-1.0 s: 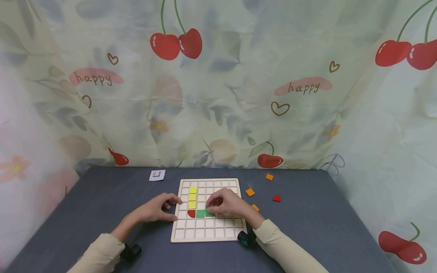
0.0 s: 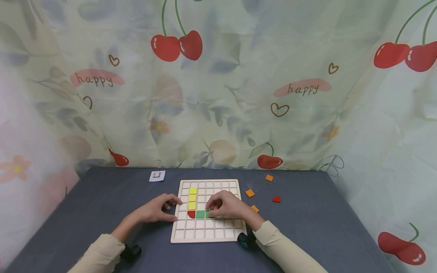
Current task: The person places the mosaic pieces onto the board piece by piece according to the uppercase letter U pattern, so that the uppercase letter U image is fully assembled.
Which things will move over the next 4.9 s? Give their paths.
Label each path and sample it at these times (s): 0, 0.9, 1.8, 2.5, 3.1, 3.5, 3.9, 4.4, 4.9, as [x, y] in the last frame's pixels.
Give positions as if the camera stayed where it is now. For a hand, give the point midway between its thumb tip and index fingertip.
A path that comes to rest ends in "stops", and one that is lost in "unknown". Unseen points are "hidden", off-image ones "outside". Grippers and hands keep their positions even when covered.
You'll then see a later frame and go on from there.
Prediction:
right hand: [208, 210] [223, 201] [254, 198] [271, 195] [275, 195] stops

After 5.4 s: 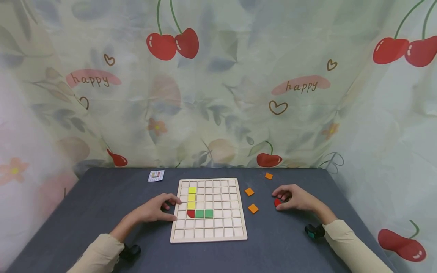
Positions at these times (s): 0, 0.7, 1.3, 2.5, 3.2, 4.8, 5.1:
red quarter-circle tile: [278, 202] [277, 203] [277, 203] [271, 200] [260, 201] [236, 208] [230, 208]
right hand: [273, 198] [274, 201] [274, 201] [270, 197] [258, 197] [233, 205] [229, 204]

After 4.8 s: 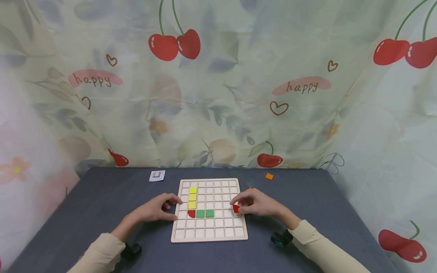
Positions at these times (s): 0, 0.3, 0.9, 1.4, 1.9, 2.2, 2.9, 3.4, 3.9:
red quarter-circle tile: [236, 208] [231, 208] [223, 210] [218, 211] stops
right hand: [234, 205] [229, 204] [223, 205] [219, 206] [219, 208] [218, 208] [216, 208] [219, 209] [219, 209]

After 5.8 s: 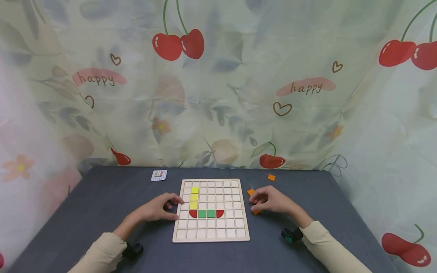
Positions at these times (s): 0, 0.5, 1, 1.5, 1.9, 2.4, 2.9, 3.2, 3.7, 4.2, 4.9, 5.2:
orange square tile: [256, 212] [255, 209] [256, 209] [252, 208] [244, 206] [231, 202] [221, 202] [220, 203] stops
right hand: [250, 203] [252, 206] [253, 207] [248, 202] [240, 198] [229, 197] [221, 198] [219, 198] [218, 201] [221, 200] [239, 193] [248, 189]

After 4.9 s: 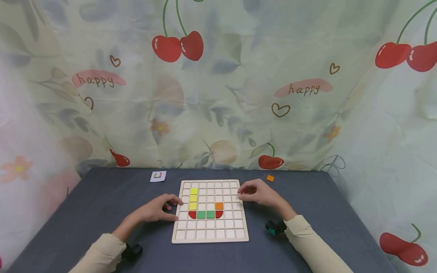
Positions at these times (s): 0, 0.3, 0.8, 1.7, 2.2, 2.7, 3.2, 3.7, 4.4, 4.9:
orange square tile: [250, 193] [250, 193] [250, 193] [252, 193] [251, 194] [250, 194] [244, 195] [233, 196] [221, 197] [219, 197]
right hand: [238, 193] [247, 190] [250, 189] [250, 191] [250, 190] [250, 189] [243, 190] [233, 191] [221, 193] [218, 193]

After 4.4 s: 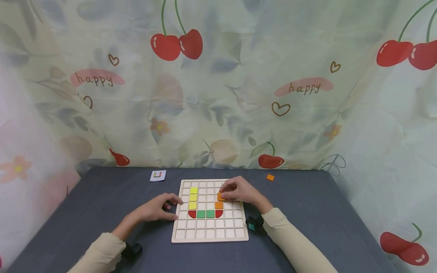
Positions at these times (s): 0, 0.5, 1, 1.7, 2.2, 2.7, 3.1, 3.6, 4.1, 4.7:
right hand: [220, 192] [218, 192] [218, 193] [218, 194] [227, 192] [246, 190] [259, 187] [266, 179] [269, 174] [268, 175]

